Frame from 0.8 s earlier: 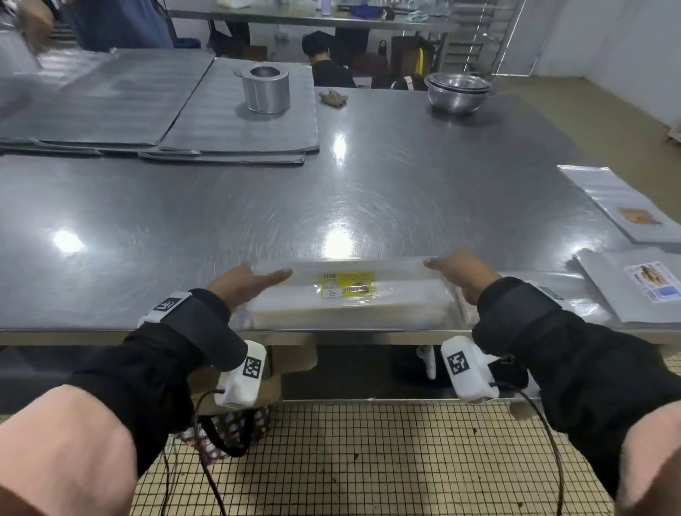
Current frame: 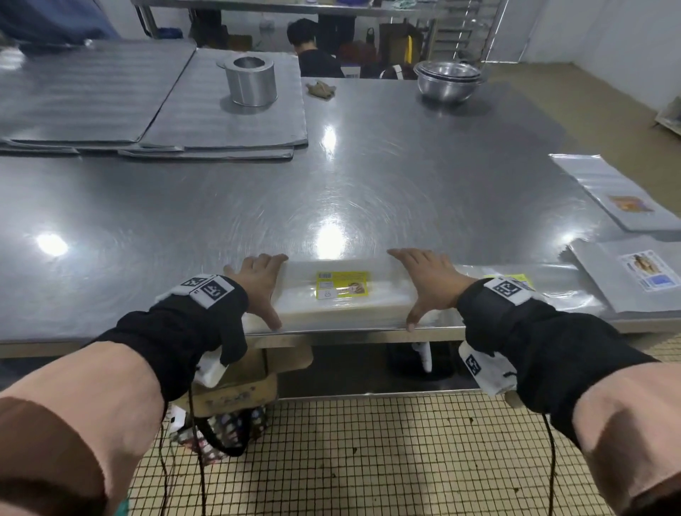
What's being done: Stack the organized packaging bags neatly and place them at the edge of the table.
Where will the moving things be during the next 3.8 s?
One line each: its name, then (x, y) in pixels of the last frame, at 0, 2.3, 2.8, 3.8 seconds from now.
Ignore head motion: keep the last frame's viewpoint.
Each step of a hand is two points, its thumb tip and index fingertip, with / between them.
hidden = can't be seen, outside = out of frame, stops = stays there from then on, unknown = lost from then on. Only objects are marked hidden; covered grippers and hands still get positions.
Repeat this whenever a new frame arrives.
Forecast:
left hand: (281, 328)/(284, 255) (266, 267)/(254, 272) (277, 327)/(274, 245) (267, 329)/(277, 257)
right hand: (402, 323)/(390, 249) (425, 276)/(435, 275) (421, 317)/(408, 229) (418, 320)/(389, 245)

